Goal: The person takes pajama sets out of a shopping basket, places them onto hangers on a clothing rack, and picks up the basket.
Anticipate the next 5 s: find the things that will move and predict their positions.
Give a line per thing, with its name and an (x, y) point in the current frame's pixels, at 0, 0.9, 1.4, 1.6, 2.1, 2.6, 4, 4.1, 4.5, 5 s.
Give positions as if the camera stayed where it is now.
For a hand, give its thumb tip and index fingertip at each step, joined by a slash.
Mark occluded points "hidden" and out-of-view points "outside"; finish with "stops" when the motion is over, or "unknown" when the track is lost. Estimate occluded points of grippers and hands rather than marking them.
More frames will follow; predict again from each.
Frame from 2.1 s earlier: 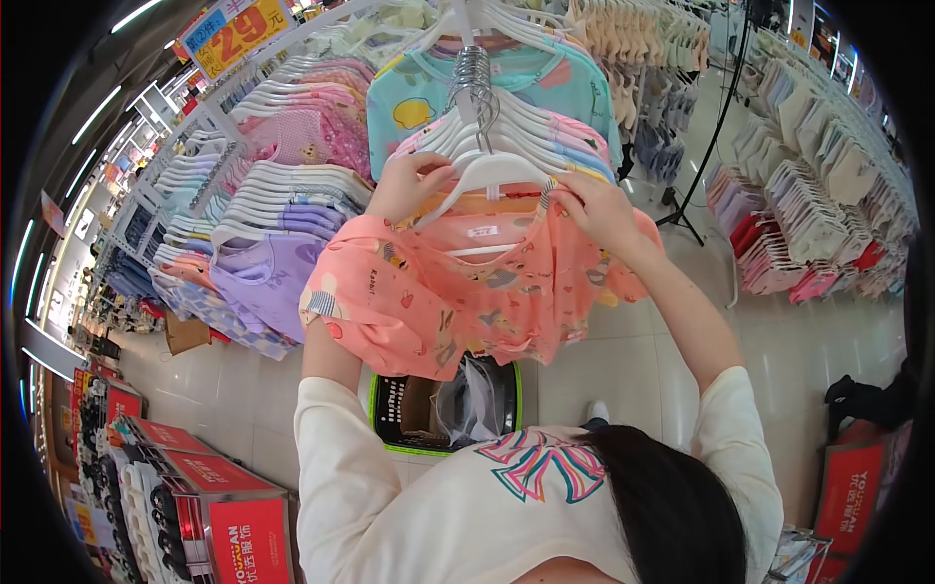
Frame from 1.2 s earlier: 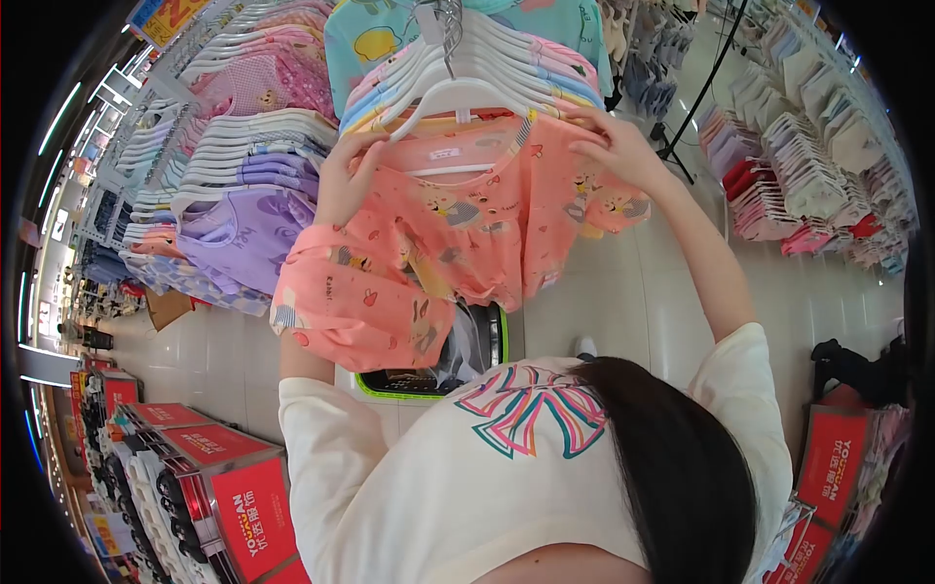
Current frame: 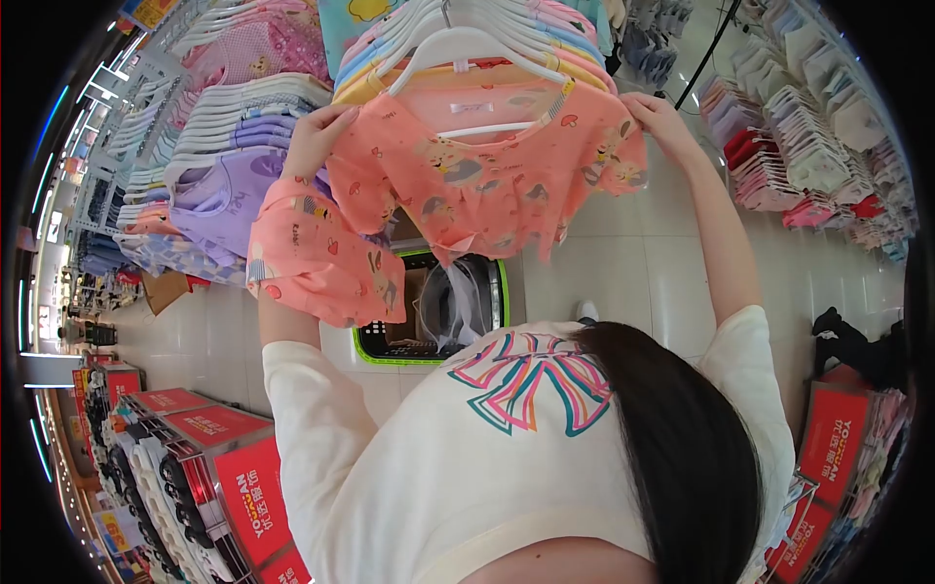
coral printed pajama pants: (318, 263) (402, 323) (441, 284) (443, 279) (477, 254) (532, 262) (651, 382) (657, 383) (663, 392) (635, 393)
left hand: (353, 112)/(358, 111) (585, 349)/(586, 338) (587, 333)/(591, 328) (573, 343)/(589, 324) (457, 211)/(459, 178) (495, 289)/(486, 240) (645, 389)/(655, 349) (653, 392)/(663, 351) (653, 389)/(661, 362) (616, 400)/(622, 365)
right hand: (623, 100)/(613, 106) (444, 293)/(427, 271) (463, 179)/(423, 193) (487, 162)/(443, 164) (506, 230)/(475, 198) (576, 225)/(555, 206) (653, 375)/(672, 330) (658, 374)/(680, 335) (660, 374)/(678, 347) (658, 370)/(648, 361)

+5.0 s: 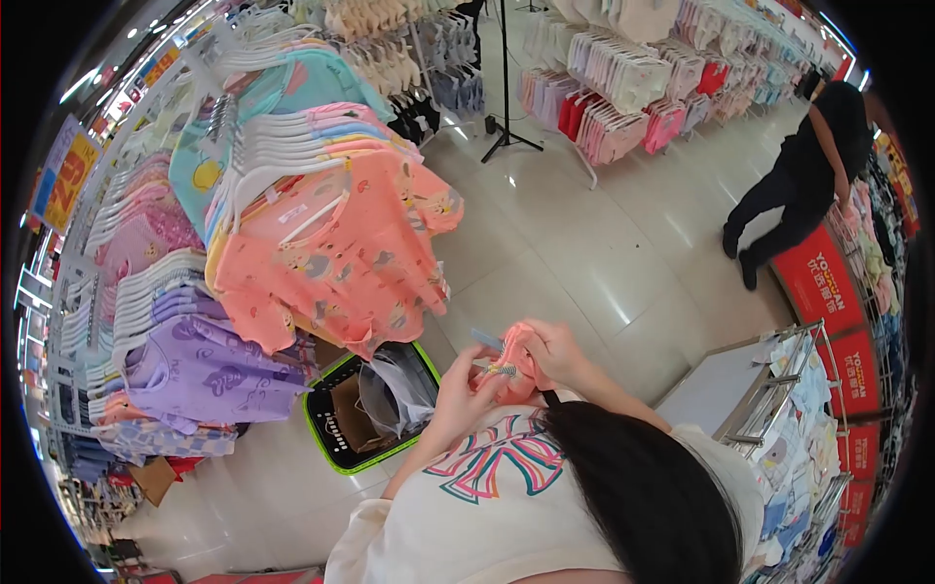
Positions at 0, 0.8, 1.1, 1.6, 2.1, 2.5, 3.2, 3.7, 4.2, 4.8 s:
coral printed pajama pants: (514, 365) (339, 419) (325, 424) (339, 379) (330, 335) (351, 320) (360, 306) (349, 305) (376, 304) (320, 166)
coral printed pajama top: (343, 255) (343, 255) (343, 255) (343, 255) (343, 255) (343, 255) (343, 255) (343, 255) (343, 255) (301, 272)
left hand: (502, 381)/(489, 349) (341, 429)/(330, 410) (321, 441)/(312, 407) (326, 386)/(323, 372) (350, 367)/(350, 330) (322, 318)/(342, 313) (342, 329)/(345, 311) (318, 331)/(327, 317) (299, 297)/(299, 285) (319, 273)/(313, 263)
right hand: (516, 334)/(509, 332) (334, 410)/(321, 383) (341, 421)/(322, 399) (352, 369)/(348, 344) (327, 339)/(331, 312) (370, 295)/(380, 263) (361, 318)/(374, 294) (365, 271)/(377, 253) (399, 307)/(384, 278) (284, 139)/(286, 122)

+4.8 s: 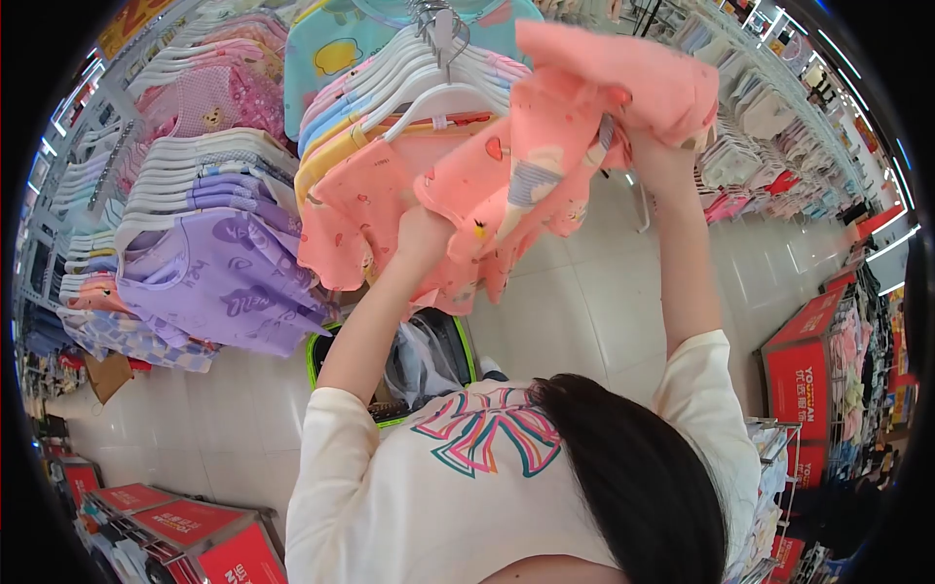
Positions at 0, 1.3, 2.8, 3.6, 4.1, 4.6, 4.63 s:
coral printed pajama pants: (562, 134) (473, 189) (487, 157) (467, 171) (470, 209) stops
coral printed pajama top: (394, 212) (402, 233) (469, 254) stops
left hand: (453, 229)/(448, 215) (473, 256)/(467, 247) (472, 178)/(472, 152) (448, 185)/(445, 176) (475, 183)/(461, 182) (468, 194)/(426, 221) (467, 196)/(425, 219)
right hand: (611, 104)/(613, 86) (468, 215)/(461, 219) (513, 164)/(509, 141) (489, 182)/(490, 184) (478, 191)/(475, 196) (471, 181)/(460, 182) (478, 184)/(469, 184)

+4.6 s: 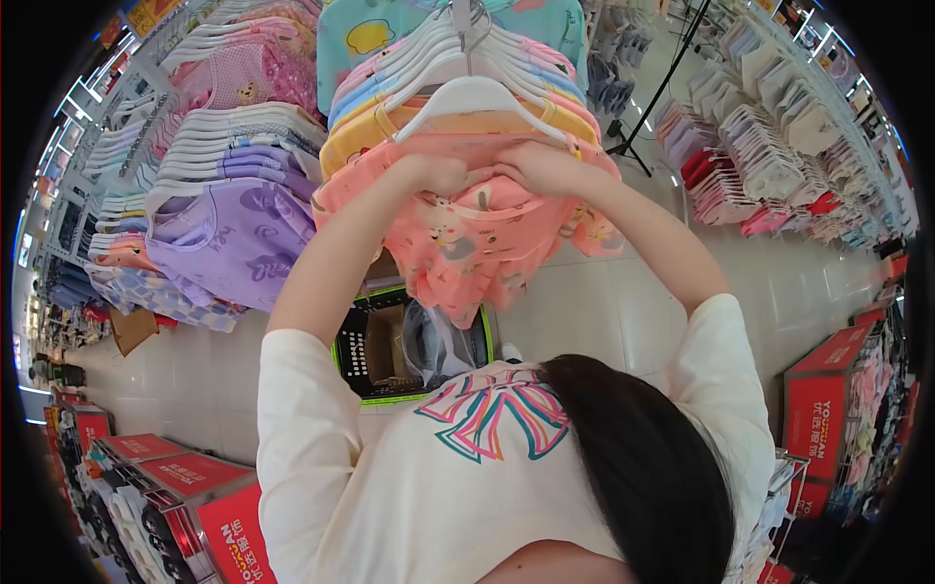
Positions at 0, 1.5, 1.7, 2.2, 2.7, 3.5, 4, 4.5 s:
coral printed pajama pants: (488, 191) (494, 177) (496, 176) (477, 171) (477, 171) (449, 177) hidden hidden
coral printed pajama top: (467, 245) (467, 245) (467, 245) (468, 222) (461, 226) (487, 233) (468, 209) (468, 209)
left hand: (488, 181)/(445, 201) (435, 188)/(437, 186) (444, 179)/(454, 173) (378, 148)/(376, 134) (366, 155)/(361, 144) (463, 227)/(459, 216) (335, 348)/(335, 344) (451, 486)/(454, 485)
right hand: (500, 170)/(492, 168) (545, 168)/(541, 164) (533, 166)/(526, 160) (563, 130)/(561, 110) (568, 134)/(566, 117) (471, 186)/(474, 182) (474, 305)/(464, 300) (468, 312)/(473, 304)

